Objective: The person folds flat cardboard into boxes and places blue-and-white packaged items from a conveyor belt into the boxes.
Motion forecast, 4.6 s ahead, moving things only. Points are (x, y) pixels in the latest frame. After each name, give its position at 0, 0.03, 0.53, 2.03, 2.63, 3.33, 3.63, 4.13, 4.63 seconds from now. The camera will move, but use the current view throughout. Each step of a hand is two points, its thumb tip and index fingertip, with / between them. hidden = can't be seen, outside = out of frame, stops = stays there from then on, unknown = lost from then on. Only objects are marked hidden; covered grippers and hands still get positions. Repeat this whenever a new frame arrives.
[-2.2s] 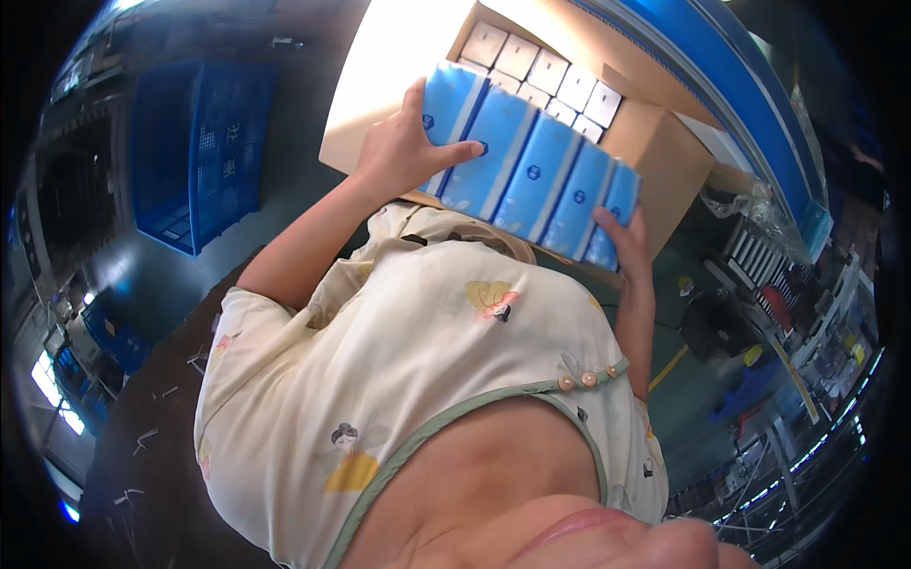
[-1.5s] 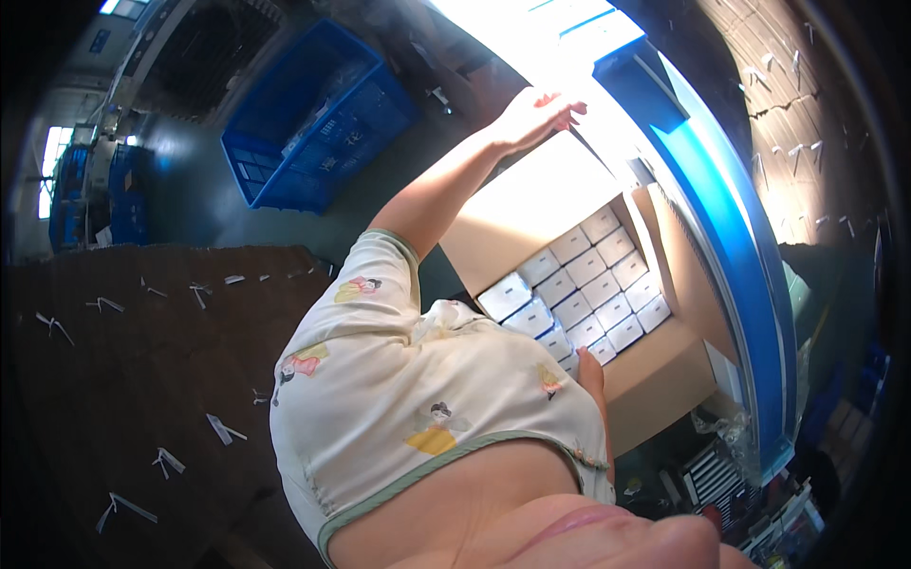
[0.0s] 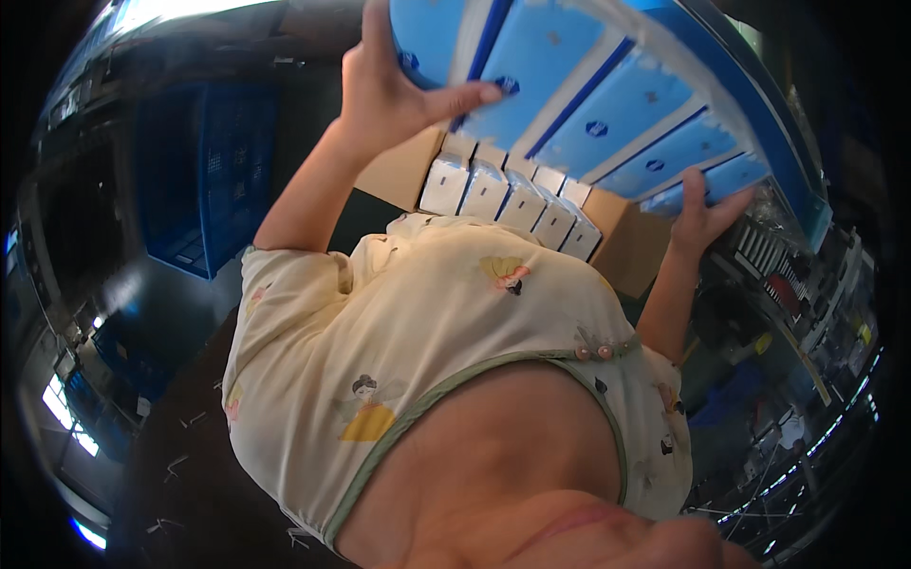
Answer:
row of blue-and-white tissue packs: (576, 107) (569, 131) (533, 172) (535, 184) stops
row of blue-and-white tissue packs: hidden hidden hidden outside (551, 144) (560, 140) stops
row of blue-and-white tissue packs: hidden hidden hidden hidden hidden outside outside outside (613, 29)
left hand: (498, 73)/outside (501, 113)/(432, 8) (514, 122)/(487, 125) outside (530, 91)/(495, 87) outside outside outside outside
right hand: (692, 152)/(737, 139) (671, 172)/(711, 157) (564, 145)/(559, 153) outside (597, 137)/(606, 140) (583, 118)/(587, 131) (573, 147)/(580, 135) outside (704, 125)/(763, 120)

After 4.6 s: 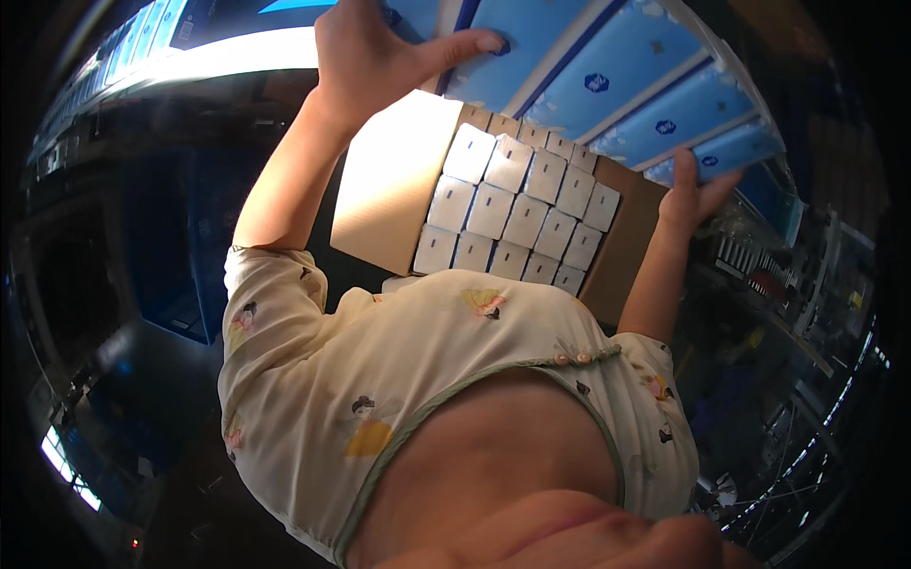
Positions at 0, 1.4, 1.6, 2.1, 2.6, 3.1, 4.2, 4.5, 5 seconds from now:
row of blue-and-white tissue packs: (591, 78) (561, 141) (563, 142) (563, 142) (563, 142) hidden hidden hidden hidden
brown cardboard box: (512, 202) (512, 202) (512, 202) (510, 200) (528, 202) (535, 197) (486, 195) (524, 195) (513, 202)
left hand: (485, 65)/outside (514, 144)/(519, 112) (503, 158)/(506, 125) (399, 264)/(381, 251) (501, 279)/(507, 244) (508, 212)/(512, 165) (363, 231)/(357, 225) (496, 291)/(500, 245) (450, 231)/(435, 222)
right hand: (676, 154)/(728, 135) (579, 273)/(579, 260) (536, 328)/(540, 319) (533, 320)/(542, 311) (554, 286)/(557, 250) (527, 290)/(540, 258) (535, 291)/(538, 265) (542, 248)/(562, 227) (522, 243)/(554, 225)

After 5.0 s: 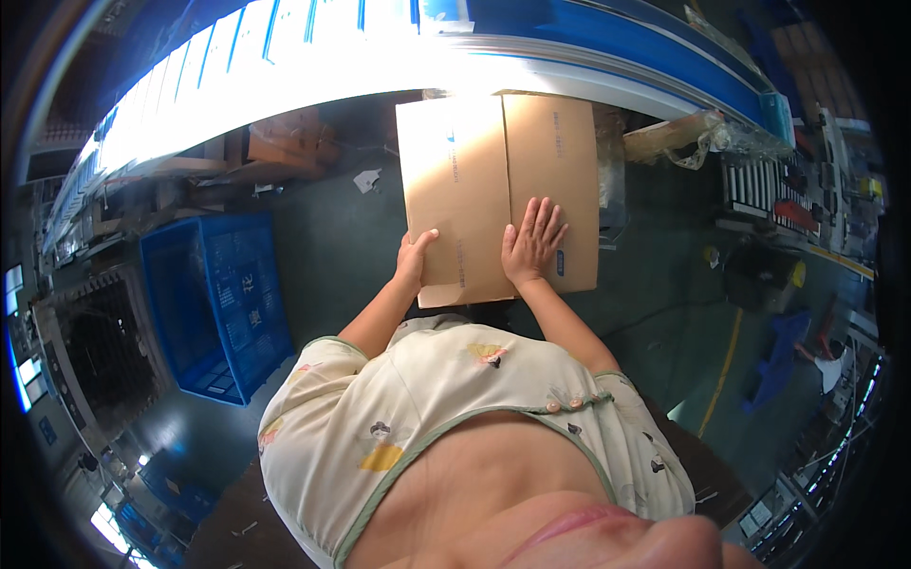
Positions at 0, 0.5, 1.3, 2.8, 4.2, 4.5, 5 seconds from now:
brown cardboard box: (501, 196) (577, 234) (517, 209) (773, 239) (795, 157) (797, 152) hidden
left hand: (437, 232)/(427, 232) (570, 219)/(557, 186) (439, 139)/(431, 141) (764, 166)/(748, 168) (788, 142)/(779, 130) (773, 170)/(764, 163) (774, 355)/(766, 364)
right hand: (512, 227)/(537, 199) (591, 243)/(595, 214) (597, 240)/(580, 233) (787, 279)/(775, 270) (796, 152)/(800, 143) (781, 151)/(781, 136) (765, 167)/(758, 155)

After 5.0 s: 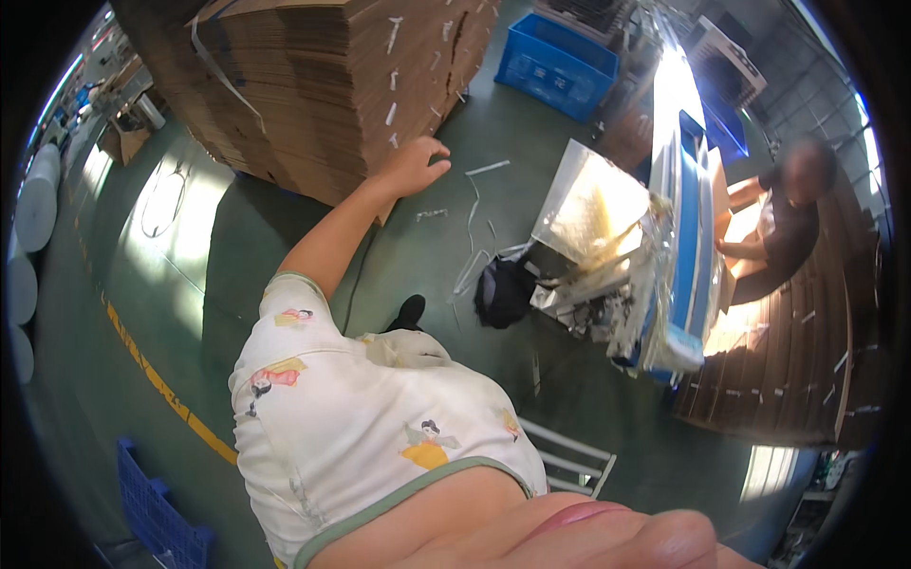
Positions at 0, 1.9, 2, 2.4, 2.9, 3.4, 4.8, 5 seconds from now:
brown cardboard box: hidden outside outside (619, 10) (658, 66) (646, 59) (643, 74) (633, 65)
left hand: (445, 162)/(443, 150) outside outside outside (619, 18)/(611, 16) (610, 13)/(607, 13) (653, 68)/(655, 74) (651, 66)/(656, 72)
right hand: (529, 476)/(540, 476) outside outside (691, 77)/(690, 76) (595, 180)/(591, 185) (682, 111)/(697, 109) (637, 69)/(648, 77) (625, 55)/(632, 67)

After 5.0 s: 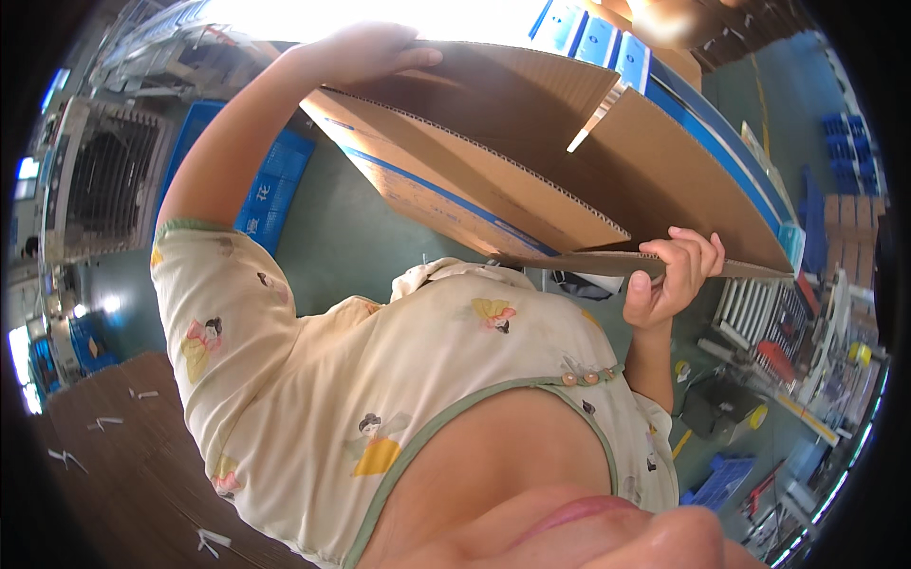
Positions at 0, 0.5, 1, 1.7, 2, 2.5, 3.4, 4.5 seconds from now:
brown cardboard box: (541, 171) (520, 219) (545, 197) (533, 174) (530, 178) (523, 187) (567, 233) (513, 206)
left hand: (434, 59)/(415, 38) (372, 46)/(377, 47) (561, 208)/(597, 176) (416, 131)/(414, 120) (436, 151)/(425, 130) (430, 130)/(439, 120) (444, 207)/(452, 220) (425, 323)/(464, 315)
right hand: (636, 269)/(649, 247) (695, 457)/(696, 434) (515, 286)/(519, 275) (568, 183)/(586, 186) (679, 72)/(684, 88) (614, 176)/(631, 147) (697, 239)/(705, 233) (530, 299)/(514, 302)

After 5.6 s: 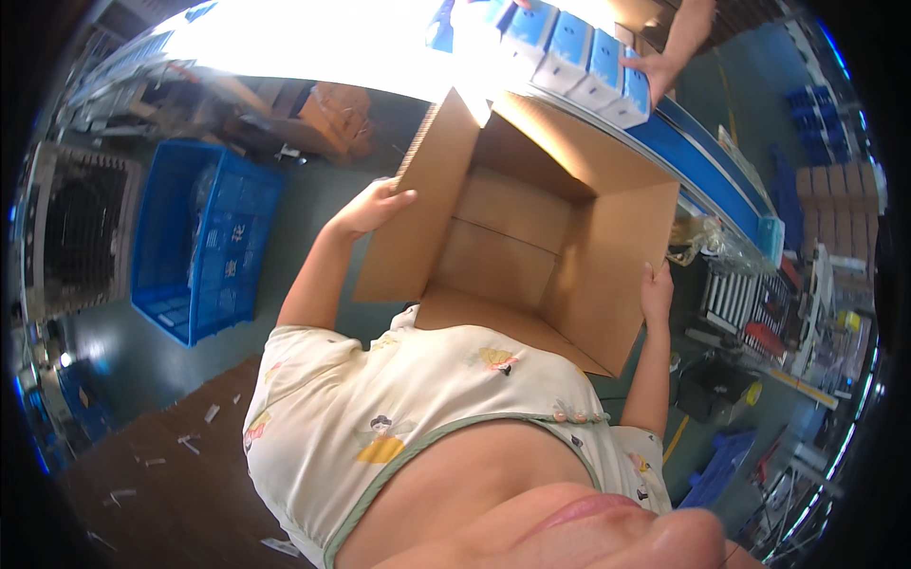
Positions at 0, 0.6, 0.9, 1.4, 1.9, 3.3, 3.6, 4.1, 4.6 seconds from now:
brown cardboard box: (512, 235) (534, 239) (515, 236) (525, 228) (519, 230) (519, 230) (531, 218) (528, 216) (516, 218)
left hand: (411, 189)/(418, 186) (452, 195)/(431, 173) (440, 204)/(423, 183) (452, 200)/(434, 177) (447, 202)/(431, 179) (472, 281)/(478, 256) (460, 208)/(437, 182) (453, 203)/(434, 183) (459, 199)/(444, 179)
right hand: (648, 262)/(653, 255) (662, 265)/(655, 261) (623, 276)/(622, 284) (597, 311)/(599, 276) (541, 386)/(542, 368) (535, 336)/(536, 321) (605, 256)/(621, 249) (598, 253)/(607, 252) (600, 252)/(606, 241)

